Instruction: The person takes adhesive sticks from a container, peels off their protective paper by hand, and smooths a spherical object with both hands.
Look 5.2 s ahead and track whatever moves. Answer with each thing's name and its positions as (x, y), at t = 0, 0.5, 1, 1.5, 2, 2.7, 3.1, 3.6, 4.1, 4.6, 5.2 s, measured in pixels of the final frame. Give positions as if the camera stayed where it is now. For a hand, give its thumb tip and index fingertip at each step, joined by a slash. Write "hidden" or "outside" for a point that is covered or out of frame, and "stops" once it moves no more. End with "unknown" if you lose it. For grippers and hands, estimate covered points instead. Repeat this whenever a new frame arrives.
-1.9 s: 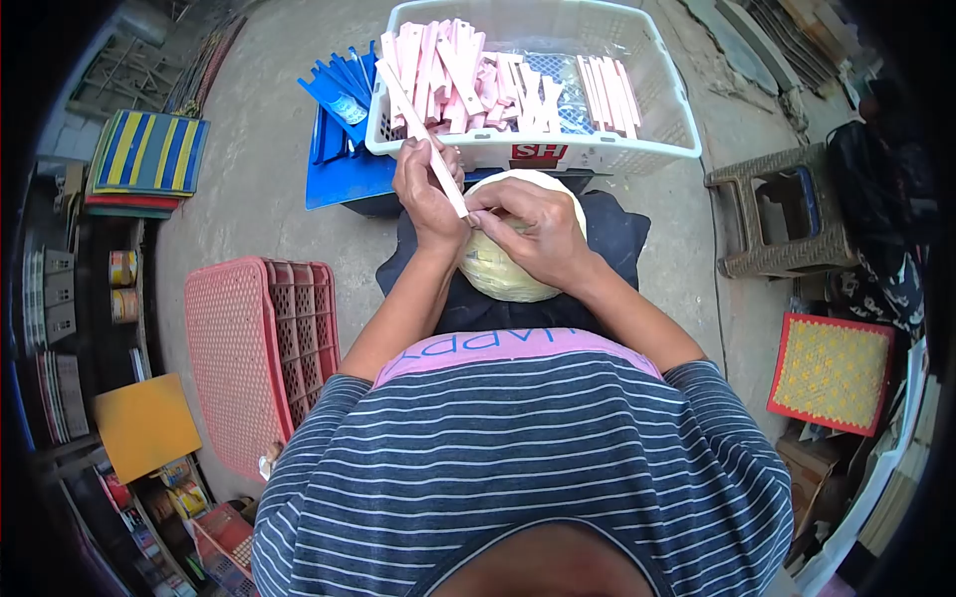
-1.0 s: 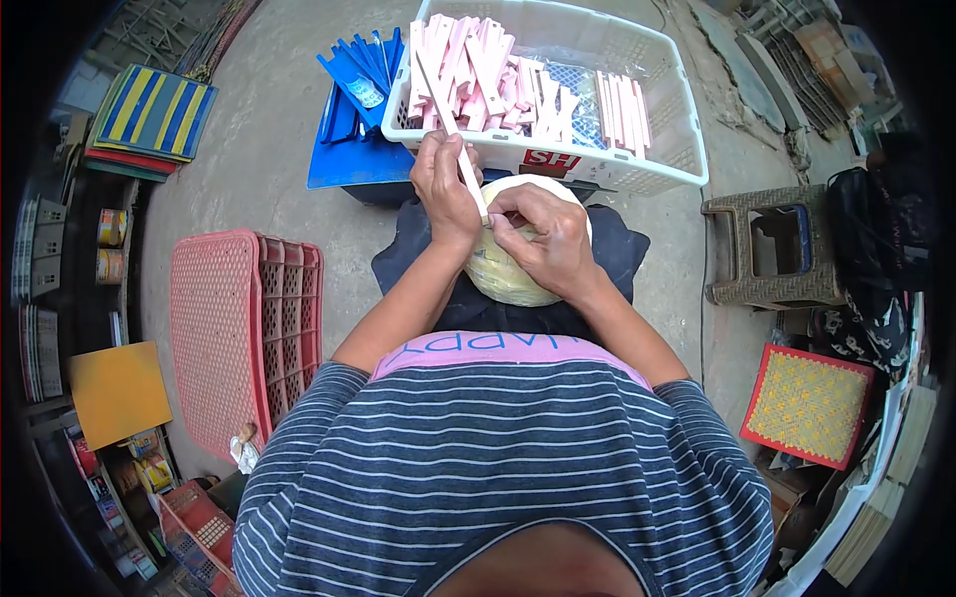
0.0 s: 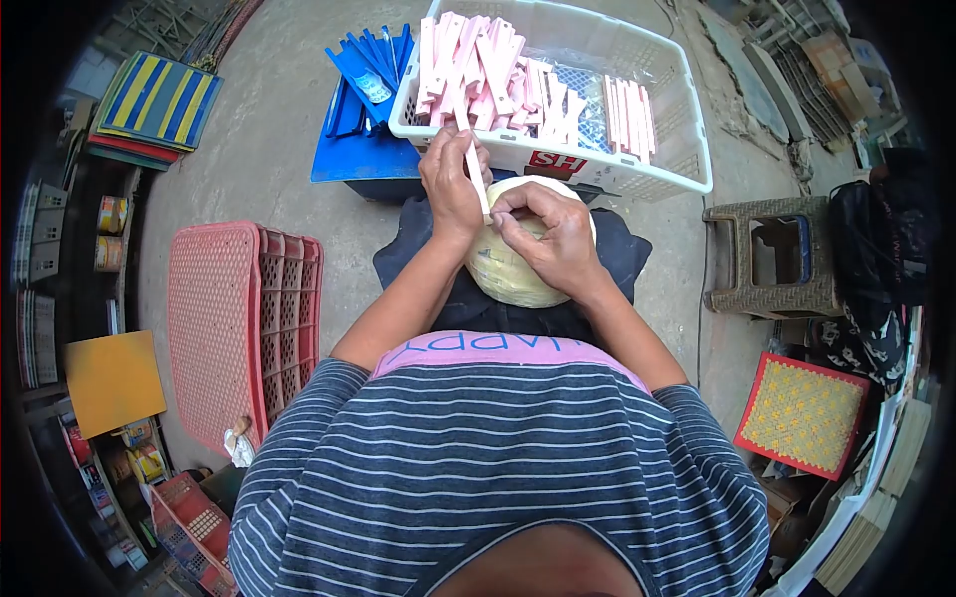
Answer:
pink stick with adhesive strip: (468, 137) (467, 134) (478, 138) (467, 137) (475, 135) (471, 133) (480, 139) (496, 139) (491, 137) (462, 137) (500, 156)
left hand: (460, 132)/(475, 147) (463, 134)/(478, 148) (472, 137)/(487, 155) (461, 133)/(478, 149) (470, 141)/(482, 154) (467, 138)/(480, 150) (481, 149)/(486, 159) (488, 143)/(502, 164) (475, 133)/(497, 148) (446, 125)/(475, 139) (434, 130)/(475, 148)
right hand: (499, 221)/(503, 210) (500, 219)/(502, 212) (501, 223)/(503, 215) (494, 221)/(495, 212) (499, 228)/(503, 216) (497, 225)/(500, 216) (497, 228)/(498, 224) (498, 230)/(493, 224) (486, 216)/(487, 214) (491, 223)/(477, 205) (564, 159)/(553, 128)

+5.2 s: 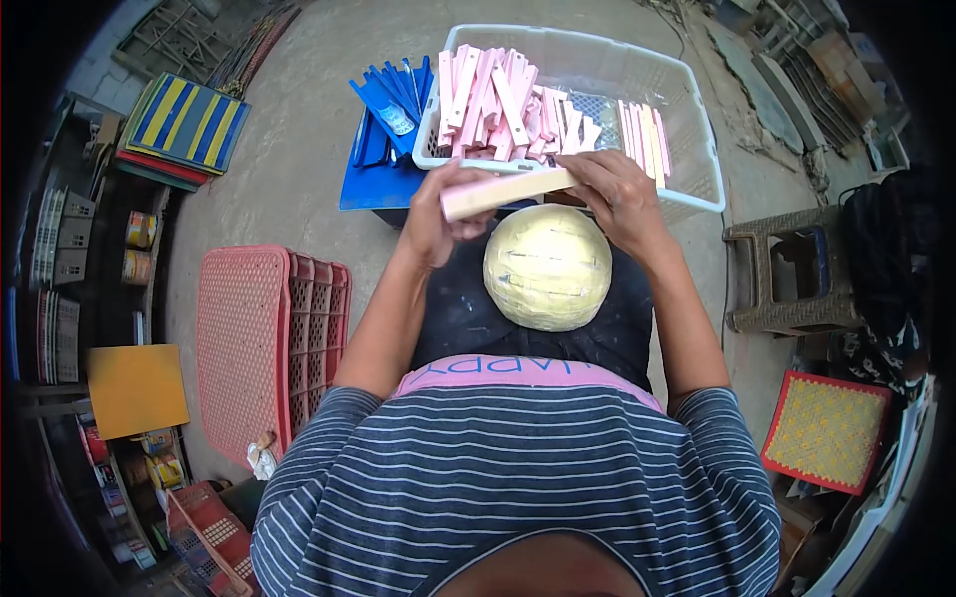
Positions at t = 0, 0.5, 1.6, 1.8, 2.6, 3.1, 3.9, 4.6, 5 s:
pink stick with adhesive strip: (515, 187) (499, 199) (470, 183) (472, 188) (477, 196) stops
left hand: (454, 163)/(493, 179) (407, 153)/(449, 185) (455, 152)/(481, 172) (460, 156)/(482, 178) (469, 168)/(482, 184) stops
right hand: (576, 187)/(564, 158) (553, 225)/(552, 196) (510, 248)/(509, 238) stops

